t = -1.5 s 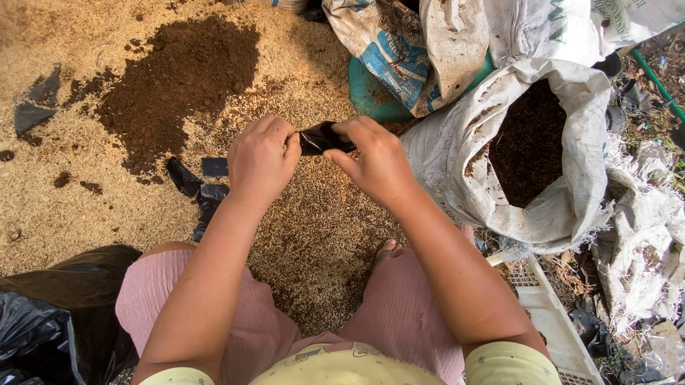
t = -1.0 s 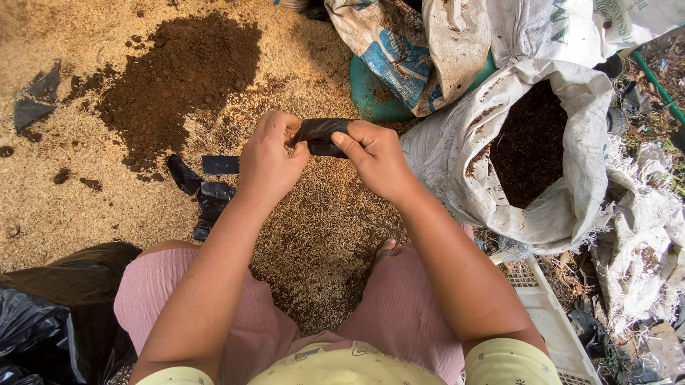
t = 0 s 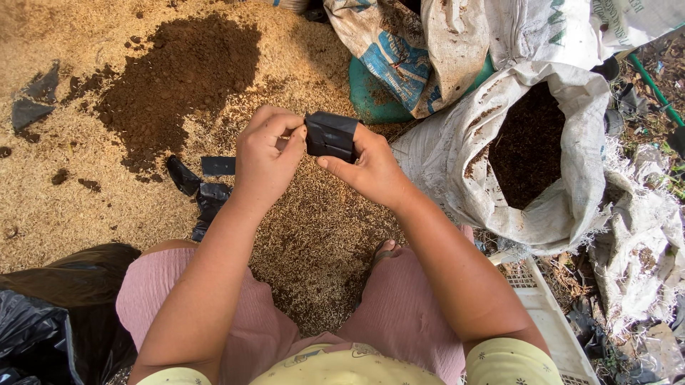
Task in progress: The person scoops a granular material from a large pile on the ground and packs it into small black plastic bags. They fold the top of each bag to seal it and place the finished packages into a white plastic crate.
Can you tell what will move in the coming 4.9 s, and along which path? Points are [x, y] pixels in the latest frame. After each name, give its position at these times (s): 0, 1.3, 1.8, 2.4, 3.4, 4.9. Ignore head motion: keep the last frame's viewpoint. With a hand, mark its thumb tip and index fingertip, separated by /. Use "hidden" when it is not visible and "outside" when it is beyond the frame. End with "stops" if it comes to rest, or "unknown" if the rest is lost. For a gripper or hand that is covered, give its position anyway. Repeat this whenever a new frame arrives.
small black plastic bag: [331, 136] [327, 135] [332, 137] [307, 148] [289, 183] [281, 185]
left hand: [304, 131]/[305, 127] [300, 132]/[292, 122] [303, 138]/[301, 134] [280, 144]/[279, 140] [290, 174]/[278, 173] [273, 182]/[266, 177]
right hand: [319, 163]/[318, 125] [319, 156]/[317, 128] [321, 162]/[323, 145] [310, 163]/[301, 145] [294, 149]/[305, 129] [298, 169]/[295, 174]

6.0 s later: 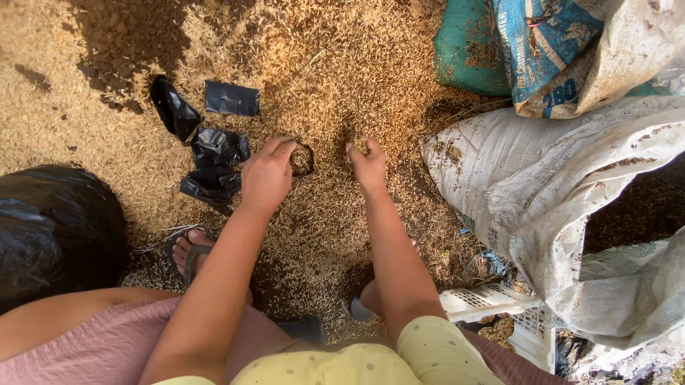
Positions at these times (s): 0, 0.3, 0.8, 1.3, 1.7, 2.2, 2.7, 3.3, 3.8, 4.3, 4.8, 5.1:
left hand: [285, 159]/[293, 143] [284, 160]/[291, 143] [280, 168]/[289, 138] [293, 145]/[293, 143] [291, 141]/[287, 140] [296, 147]/[295, 142] [287, 146]/[283, 149] [284, 150]/[276, 147] [287, 149]/[290, 142] [286, 146]/[286, 141] [290, 147]/[292, 137] [292, 147]/[293, 146]
right hand: [346, 146]/[348, 140] [322, 133]/[315, 133] [305, 158]/[290, 153] [300, 163]/[295, 155] [302, 161]/[325, 149] [306, 166]/[307, 158] [375, 139]/[371, 132] [369, 165]/[369, 175] [326, 131]/[324, 149] [304, 162]/[301, 162] [311, 156]/[315, 134] [300, 167]/[300, 153]

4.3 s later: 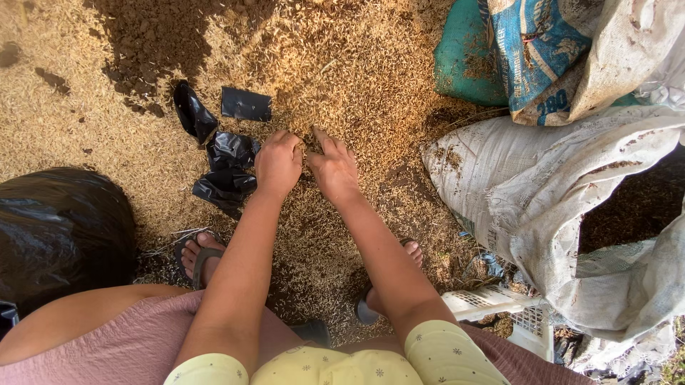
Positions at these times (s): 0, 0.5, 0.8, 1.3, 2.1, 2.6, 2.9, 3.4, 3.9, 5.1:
small black plastic bag: [306, 153] [312, 152] [309, 156] [319, 160] [312, 165] [310, 160] [312, 160] [301, 157] [305, 166] [297, 162]
left hand: [296, 150]/[295, 145] [300, 150]/[301, 141] [302, 150]/[302, 149] [310, 154]/[307, 148] [305, 151]/[306, 147] [304, 152]/[308, 146] [303, 151]/[308, 146] [297, 158]/[292, 144] [304, 154]/[298, 150] [291, 153]/[288, 153]
right hand: [313, 165]/[310, 165] [320, 159]/[324, 138] [309, 169]/[309, 156] [322, 166]/[329, 153] [318, 168]/[327, 157] [315, 170]/[316, 157] [316, 165]/[313, 158] [310, 171]/[318, 140] [384, 179]/[395, 171] [302, 167]/[298, 163]

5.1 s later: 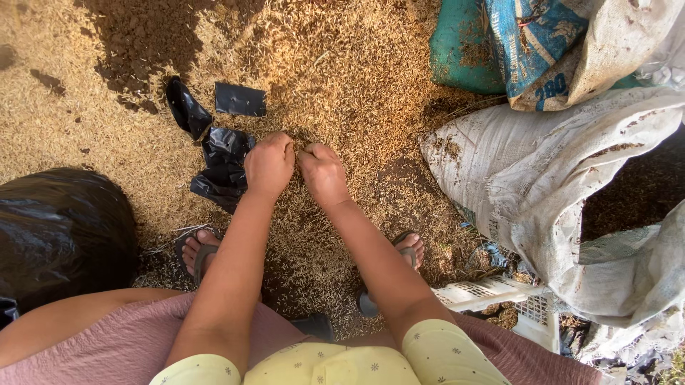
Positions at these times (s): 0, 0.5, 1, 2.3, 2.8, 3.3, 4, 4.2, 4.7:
small black plastic bag: [298, 153] [306, 149] [305, 148] [304, 151] [311, 153] [594, 261] [475, 306] [474, 295] [464, 291]
left hand: [291, 145]/[288, 145] [294, 143]/[289, 135] [297, 161]/[279, 150] [302, 153]/[289, 144] [308, 145]/[297, 145] [298, 156]/[258, 95] [255, 198]/[236, 166] [261, 211]/[242, 178] [286, 214]/[268, 181]
right hand: [303, 158]/[298, 154] [313, 156]/[316, 139] [313, 156]/[327, 134] [310, 155]/[321, 148] [322, 146]/[320, 138] [642, 280]/[625, 269] [474, 299]/[471, 301] [474, 288]/[470, 293] [468, 282]/[464, 284]

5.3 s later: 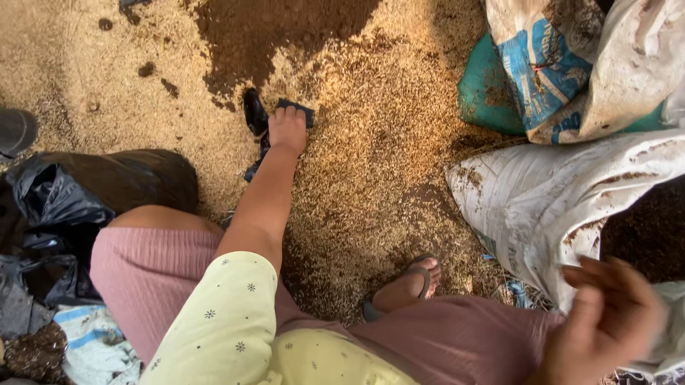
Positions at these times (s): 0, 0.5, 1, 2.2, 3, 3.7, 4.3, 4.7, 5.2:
small black plastic bag: [299, 111] [307, 103] [282, 85] [355, 159] [358, 155] [361, 126] [361, 124] [375, 119] [400, 132]
left hand: [296, 133]/[295, 115] [288, 105]/[290, 97] [260, 86]/[268, 84] [367, 132]/[364, 151] [350, 156]/[353, 146] [330, 138]/[334, 111] [339, 125]/[342, 106] [366, 139]/[366, 121] [360, 145]/[359, 95]
right hand: [563, 293]/[586, 279] [491, 243]/[497, 235] [326, 230]/[319, 210] [361, 154]/[366, 158] [360, 172]/[388, 139] [389, 146]/[397, 110] [343, 178]/[342, 142] [350, 165]/[351, 156] [389, 153]/[388, 138]

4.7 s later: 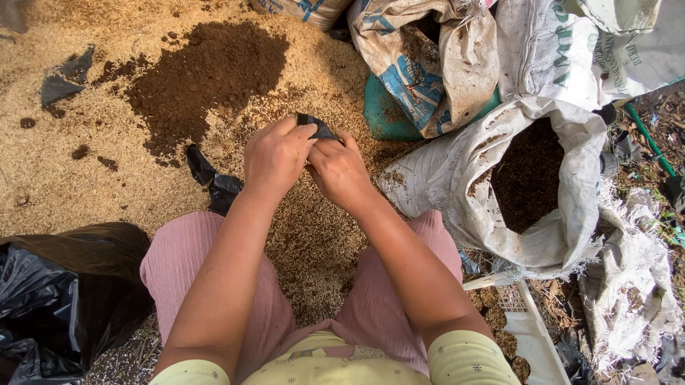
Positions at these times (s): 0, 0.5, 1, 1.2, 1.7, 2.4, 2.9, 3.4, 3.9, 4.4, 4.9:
small black plastic bag: [317, 128] [334, 130] [327, 138] [332, 140] [332, 143] [322, 133] [325, 144] [324, 141] [312, 142] [282, 178] [286, 181]
left hand: [315, 140]/[312, 129] [313, 145]/[304, 114] [299, 140]/[295, 132] [305, 135]/[306, 131] [304, 140]/[304, 137] [290, 123]/[285, 116] [305, 142]/[302, 135] [300, 136]/[299, 136] [280, 137]/[278, 117] [278, 178]/[273, 175] [279, 180]/[275, 175]
right hand: [310, 166]/[309, 159] [332, 145]/[328, 138] [312, 169]/[313, 145] [314, 168]/[316, 137] [315, 171]/[317, 142] [334, 160]/[328, 157] [331, 147]/[322, 146] [314, 170]/[316, 140] [309, 162]/[316, 159] [288, 189]/[289, 188] [323, 186]/[344, 184]

